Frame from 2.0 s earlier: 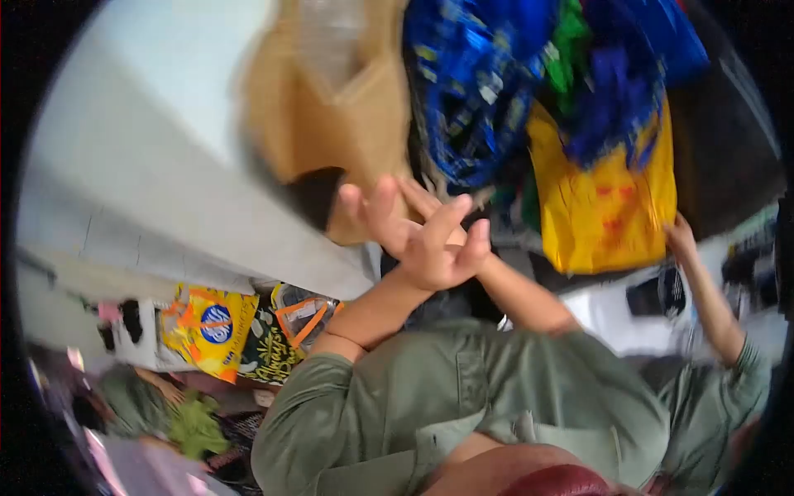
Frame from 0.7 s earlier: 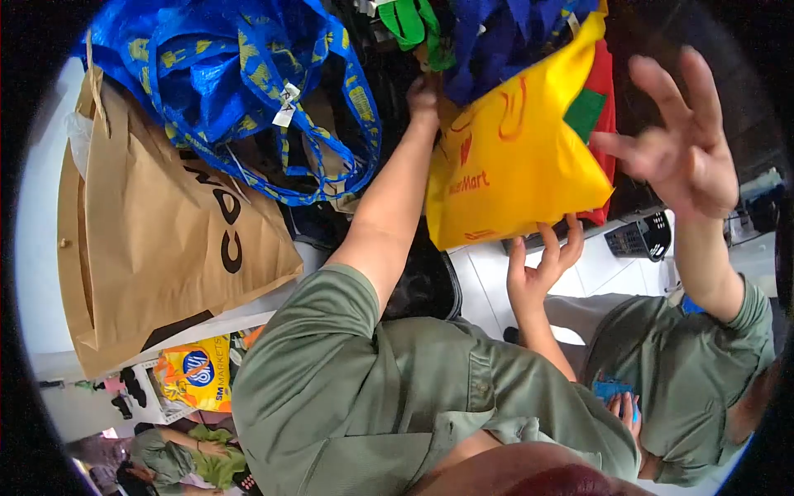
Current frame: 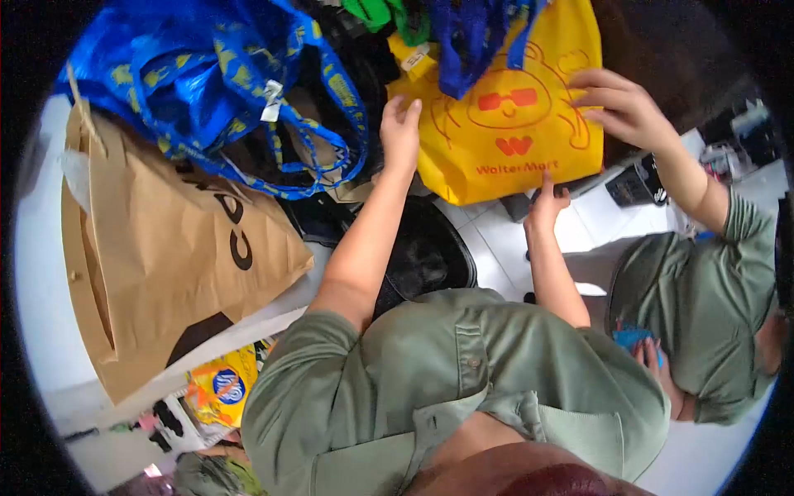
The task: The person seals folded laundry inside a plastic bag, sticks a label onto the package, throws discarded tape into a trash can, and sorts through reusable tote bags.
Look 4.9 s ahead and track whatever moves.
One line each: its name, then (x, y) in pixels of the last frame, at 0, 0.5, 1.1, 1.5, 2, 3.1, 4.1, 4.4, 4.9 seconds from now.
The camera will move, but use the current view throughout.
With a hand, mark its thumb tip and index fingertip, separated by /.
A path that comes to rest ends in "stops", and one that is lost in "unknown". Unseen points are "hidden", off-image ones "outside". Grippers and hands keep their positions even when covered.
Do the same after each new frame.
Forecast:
yellow WalterMart tote bag: (509, 124) (537, 134) (513, 123) (481, 138) (391, 58) (414, 45) (409, 48) stops
red tote bag: (617, 140) (617, 140) (617, 140) (617, 140) (617, 140) (617, 140) (617, 140) (639, 155) (597, 142)
left hand: (416, 103)/(406, 94) (469, 248)/(474, 234) (483, 215)/(480, 214) (509, 325)/(525, 311) (431, 103)/(413, 83) (405, 91)/(398, 77) (401, 88)/(388, 72) (405, 89)/(385, 73) (406, 68)/(395, 65)
right hand: (545, 170)/(561, 187) (563, 188)/(549, 175) (570, 198)/(558, 195) (498, 181)/(506, 157) (421, 262)/(413, 245) (484, 285)/(487, 277) (511, 250)/(511, 244) (566, 192)/(584, 202) (551, 226)/(551, 223)

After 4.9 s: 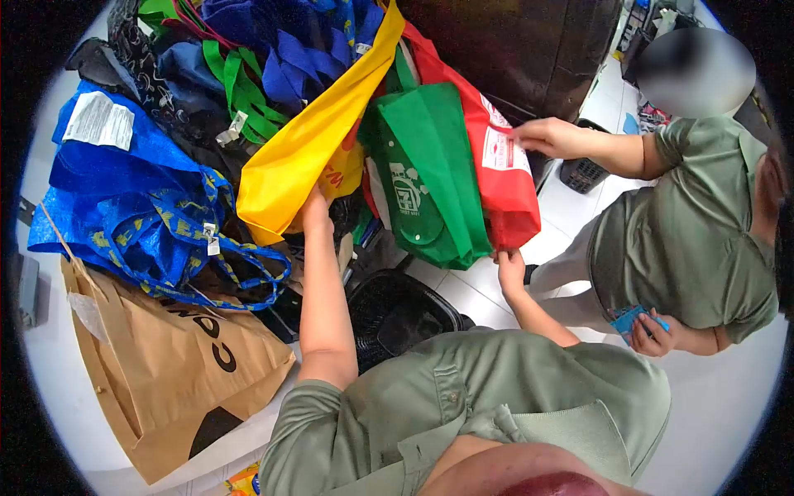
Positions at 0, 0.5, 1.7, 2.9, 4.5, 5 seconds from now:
yellow WalterMart tote bag: (313, 149) (302, 151) (439, 161) stops
red tote bag: (499, 155) (491, 166) (521, 147) stops
left hand: (312, 169)/(307, 167) (262, 178)/(268, 166) (435, 339)/(443, 324) (185, 471)/(173, 485) unknown
right hand: (501, 249)/(502, 246) (492, 252)/(487, 257) (451, 333)/(454, 330) (447, 375)/(452, 368) unknown

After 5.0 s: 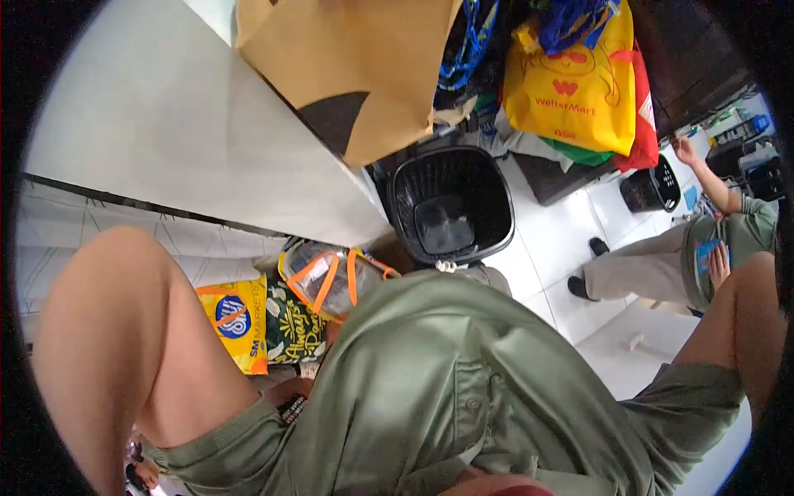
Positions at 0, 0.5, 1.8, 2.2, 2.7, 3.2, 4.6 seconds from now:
blue IKEA bag: (469, 43) (469, 43) (469, 43) outside outside outside outside

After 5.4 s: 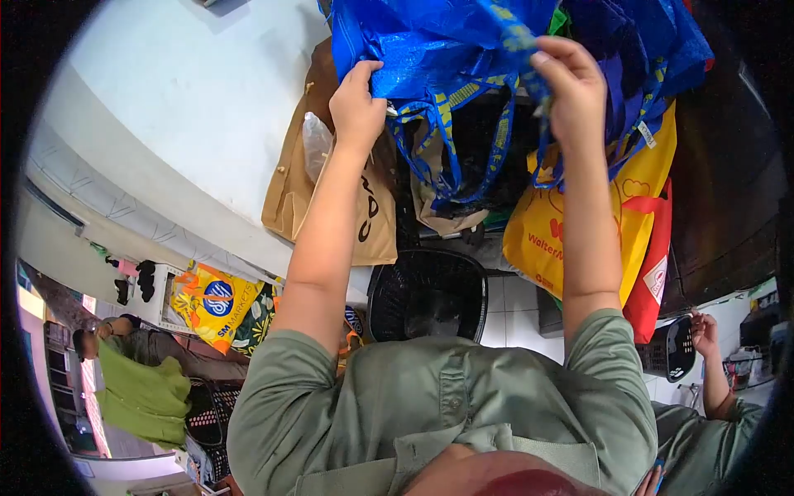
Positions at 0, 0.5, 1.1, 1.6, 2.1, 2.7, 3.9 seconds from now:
blue IKEA bag: (440, 43) (364, 66) stops
left hand: (376, 86)/(378, 64) (398, 228)/(385, 182) (144, 430)/(153, 431) (265, 406)/(256, 403) (345, 376)/(335, 366) (418, 367)/(415, 359) (394, 451)/(435, 409)
right hand: (534, 61)/(534, 46) (419, 232)/(413, 216) (380, 270)/(378, 249) (373, 280)/(369, 263) (379, 284)/(377, 270) (378, 298)/(374, 289) (390, 308)/(385, 304)

